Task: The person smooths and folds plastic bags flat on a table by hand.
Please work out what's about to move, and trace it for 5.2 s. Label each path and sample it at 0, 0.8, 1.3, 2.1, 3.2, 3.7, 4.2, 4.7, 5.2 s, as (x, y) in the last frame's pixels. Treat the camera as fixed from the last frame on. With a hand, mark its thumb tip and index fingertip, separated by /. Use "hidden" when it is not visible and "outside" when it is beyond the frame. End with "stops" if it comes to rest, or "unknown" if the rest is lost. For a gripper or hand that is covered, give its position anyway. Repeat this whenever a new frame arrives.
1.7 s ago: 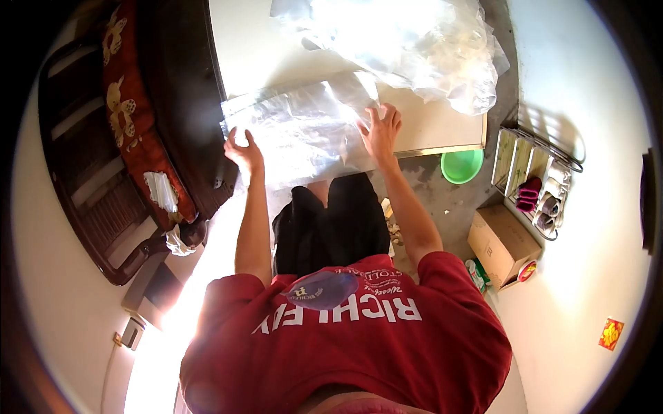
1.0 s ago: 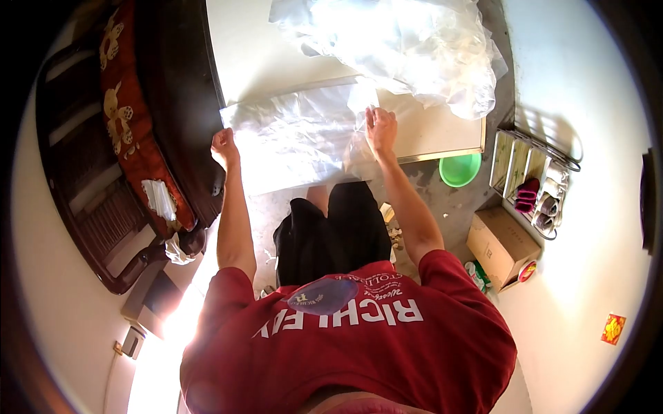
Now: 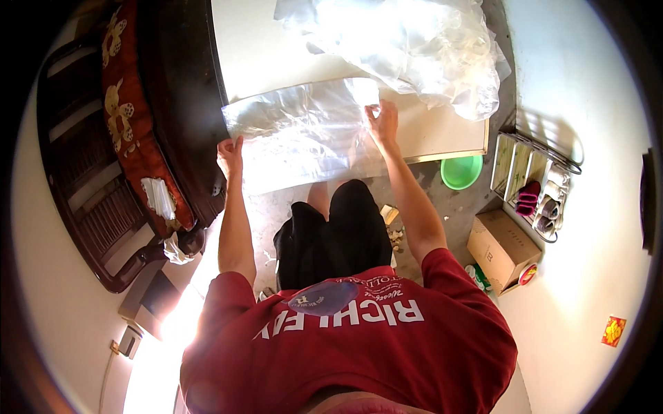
left hand: (240, 137)/(231, 144) (235, 136)/(232, 143) (236, 136)/(231, 141) (246, 167)/(241, 171) (245, 166)/(247, 174) (250, 172)/(245, 180) (293, 151)/(284, 129) (282, 132)/(270, 112) (229, 134)/(225, 134)
right hand: (366, 107)/(375, 104) (371, 106)/(382, 98) (368, 91)/(376, 83) (383, 148)/(389, 147) (381, 141)/(386, 140) (383, 145)/(388, 144) (329, 148)/(326, 127) (343, 128)/(351, 106) (268, 105)/(261, 93)

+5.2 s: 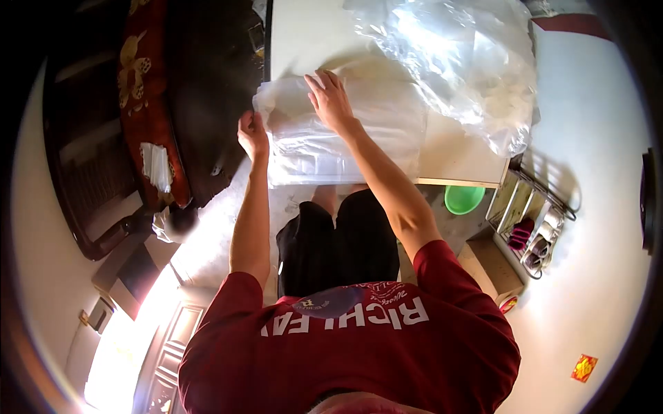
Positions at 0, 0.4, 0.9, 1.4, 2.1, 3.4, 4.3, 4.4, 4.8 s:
left hand: (259, 114)/(252, 113) (267, 103)/(259, 107) (268, 112)/(266, 107) (255, 111)/(255, 109) (261, 109)/(259, 112) (293, 116)/(276, 98) (306, 111)/(298, 89) (324, 130)/(325, 108) (291, 133)/(279, 113)
right hand: (312, 93)/(308, 79) (303, 85)/(301, 81) (293, 97)/(288, 85) (310, 97)/(316, 91) (409, 116)/(414, 114) (393, 136)/(404, 118) (380, 116)/(394, 97) (347, 129)/(355, 108) (399, 147)/(412, 132)

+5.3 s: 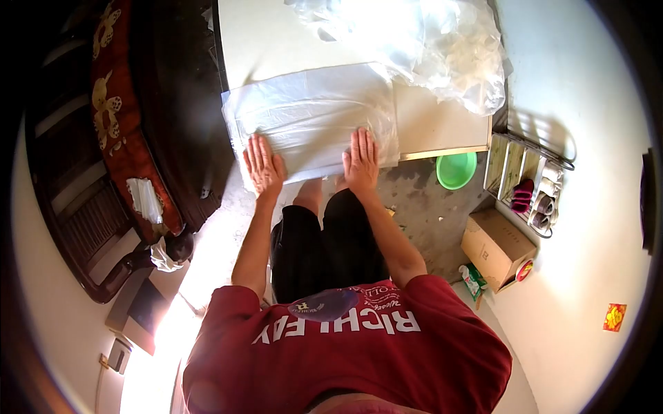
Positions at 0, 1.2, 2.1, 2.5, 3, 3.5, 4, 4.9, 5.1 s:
clear plastic bag: hidden hidden (430, 43) (428, 39) (440, 41) (432, 60) (420, 128) (325, 154) (324, 156)
left hand: (276, 154)/(260, 136) (299, 128)/(284, 102) (425, 38)/(394, 20) (420, 26)/(391, 20) (433, 41)/(423, 42) (430, 106)/(430, 112) (396, 89)/(402, 91) (269, 192)/(271, 185) (262, 185)/(264, 179)
right hand: (346, 154)/(356, 132) (358, 124)/(370, 106) (457, 79)/(455, 73) (455, 87)/(448, 87) (455, 91)/(444, 92) (449, 101)/(440, 99) (429, 163)/(426, 167) (397, 161)/(400, 167) (398, 169)/(400, 163)

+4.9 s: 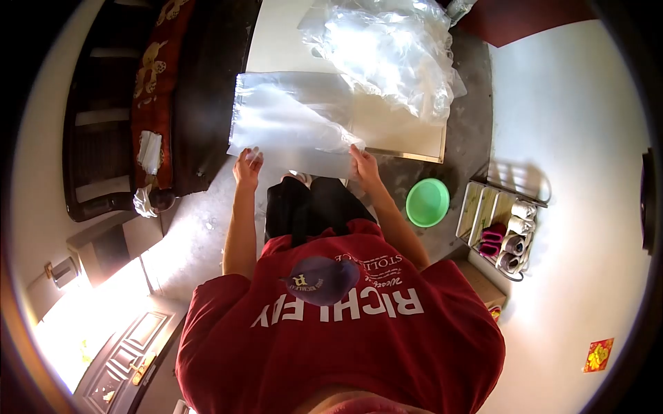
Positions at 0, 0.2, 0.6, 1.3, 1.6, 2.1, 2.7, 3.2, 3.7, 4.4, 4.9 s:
clear plastic bag: (293, 132) (291, 131) (286, 122) (284, 99) (287, 111) (294, 121) stops
left hand: (245, 149)/(248, 149) (242, 143)/(245, 143) (226, 113)/(232, 113) (221, 115)/(228, 117) (234, 133)/(239, 134) (239, 144)/(242, 145) (233, 147)/(220, 146) (276, 115)/(269, 98) (271, 107)/(266, 90) (293, 116)/(295, 96) (292, 116)/(293, 97)
right hand: (349, 151)/(352, 160) (344, 151)/(348, 148) (342, 116)/(341, 114) (338, 112)/(348, 111) (340, 125)/(349, 125) (350, 134)/(352, 143) (350, 134)/(361, 134) (299, 113)/(304, 93) (308, 115)/(317, 97) (309, 112)/(323, 95) (326, 100)/(335, 85)

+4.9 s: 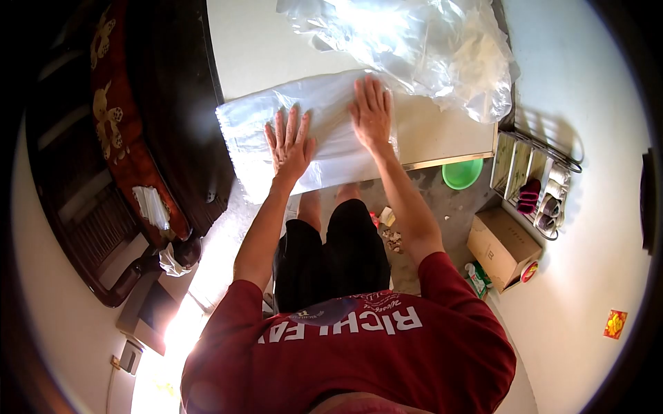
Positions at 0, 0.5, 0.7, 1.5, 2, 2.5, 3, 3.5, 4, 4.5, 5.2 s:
left hand: (312, 138)/(307, 114) (302, 137)/(299, 114) (258, 142)/(244, 123) (270, 157)/(255, 140) (286, 114)/(279, 90) (245, 120)/(221, 106) (276, 155)/(258, 135) (246, 177)/(235, 172) (248, 176)/(243, 184) stops
right hand: (352, 104)/(359, 82) (333, 134)/(338, 110) (332, 132)/(339, 110) (379, 149)/(392, 130) (296, 112)/(295, 91) (347, 107)/(358, 84) (370, 133)/(380, 114) (395, 154)/(410, 144) (386, 149)/(397, 150) (386, 144)/(391, 146) (386, 156)/(392, 162)

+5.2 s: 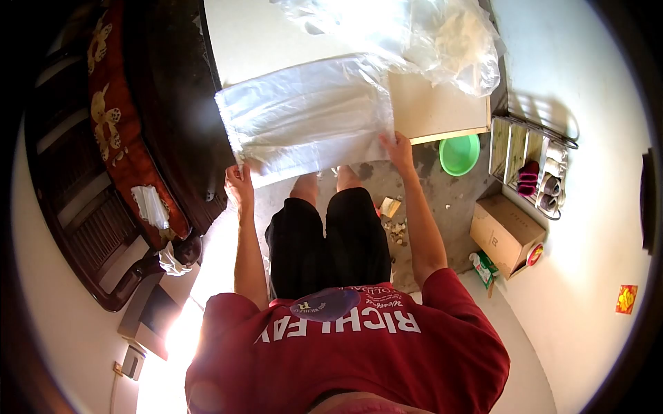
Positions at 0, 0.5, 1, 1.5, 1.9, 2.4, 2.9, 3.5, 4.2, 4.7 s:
clear plastic bag: (309, 117) (310, 118) (309, 117) (309, 118) (309, 119) (312, 133) (310, 130) (294, 123) (302, 114) (302, 115)
stack of flattened plastic bags: (309, 119) (310, 121) (310, 119) (309, 120) (309, 121) (312, 133) (310, 130) (294, 123) (302, 114) (302, 115)
left hand: (246, 164)/(238, 168) (335, 179)/(347, 184) (314, 150)/(317, 149) (294, 156)/(298, 154) (260, 168)/(258, 172) (255, 185)/(251, 190) (234, 165)/(228, 169) (187, 166)/(194, 160) (242, 166)/(244, 164) (298, 156)/(293, 143)
right hand: (382, 136)/(388, 142) (383, 133)/(383, 136) (379, 151)/(374, 148) (344, 147)/(335, 148) (359, 147)/(352, 147) (369, 160)/(367, 158) (373, 143)/(370, 138) (382, 113)/(374, 111) (363, 139)/(361, 137) (386, 133)/(395, 128)

